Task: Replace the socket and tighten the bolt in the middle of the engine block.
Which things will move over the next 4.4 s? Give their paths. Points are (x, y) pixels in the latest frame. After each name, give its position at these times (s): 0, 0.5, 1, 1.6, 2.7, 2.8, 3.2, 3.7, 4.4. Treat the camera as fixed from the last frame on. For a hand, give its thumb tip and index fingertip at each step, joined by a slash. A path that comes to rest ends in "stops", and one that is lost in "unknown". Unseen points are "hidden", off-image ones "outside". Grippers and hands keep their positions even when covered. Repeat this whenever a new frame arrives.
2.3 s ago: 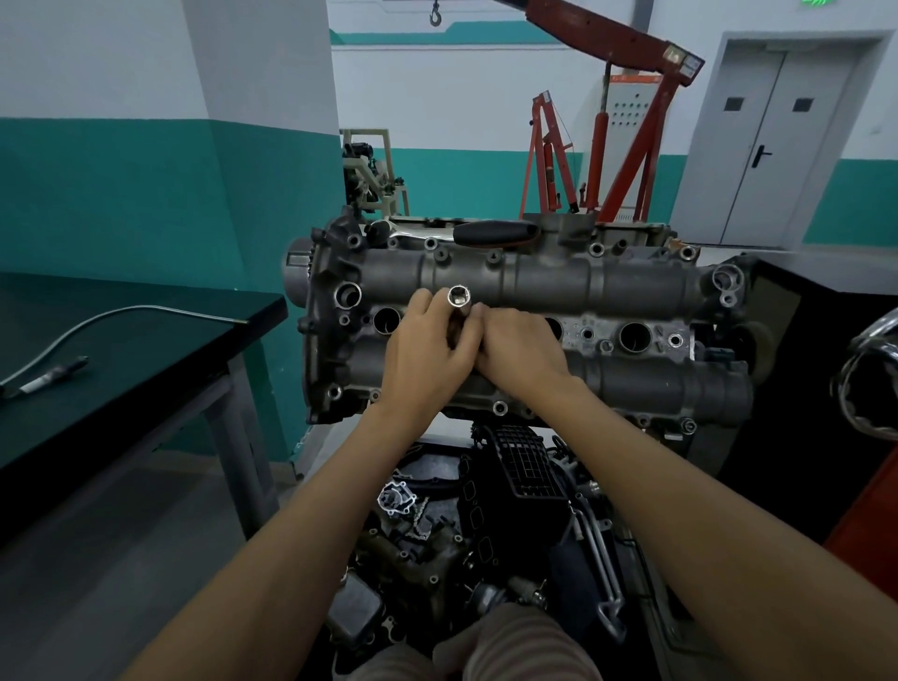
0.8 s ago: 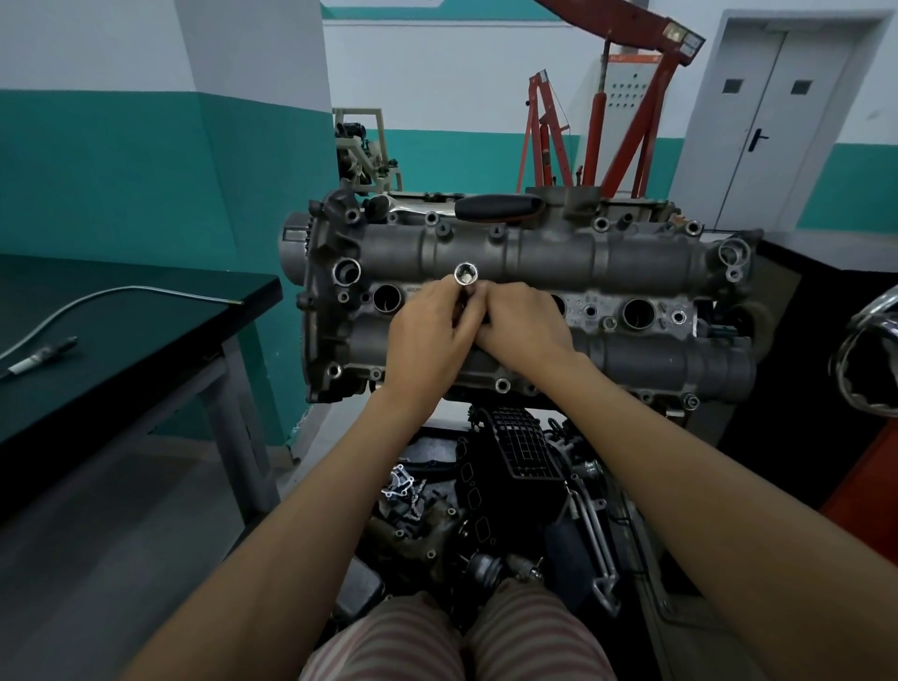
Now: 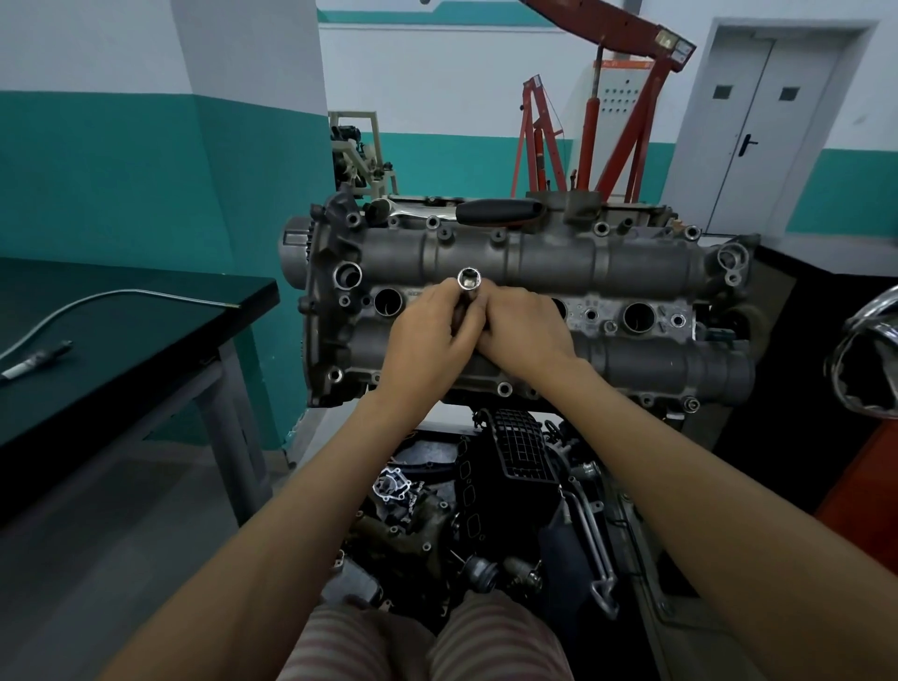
left hand: (478, 294)/(467, 311) (482, 289)/(466, 313) (480, 291)/(465, 312) (478, 288)/(466, 309) (483, 286)/(466, 317) (482, 289)/(462, 322) (480, 292)/(464, 326) (478, 293)/(451, 322) (477, 303)/(470, 316)

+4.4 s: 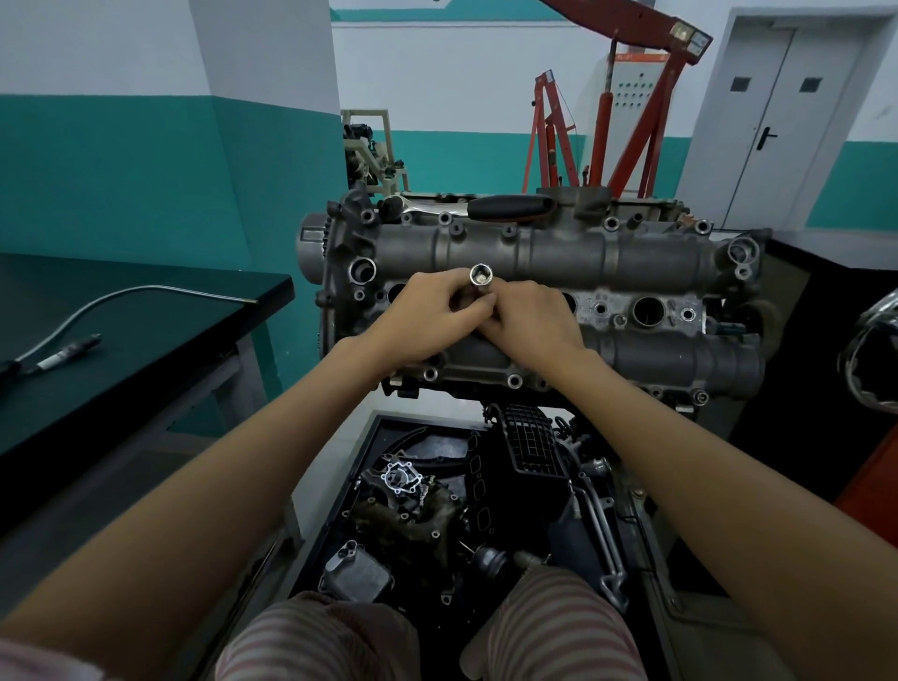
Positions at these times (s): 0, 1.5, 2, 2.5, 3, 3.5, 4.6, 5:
left hand: (488, 297)/(481, 310) (493, 285)/(474, 300) (497, 273)/(477, 305) (495, 275)/(477, 304) (491, 283)/(471, 300) (496, 271)/(478, 302) (496, 274)/(476, 309) (488, 280)/(476, 301)
right hand: (471, 299)/(479, 290) (476, 304)/(486, 301) (482, 296)/(497, 313) (482, 300)/(492, 317) (484, 303)/(490, 313) (480, 298)/(491, 313) (475, 302)/(487, 301) (478, 302)/(487, 300)

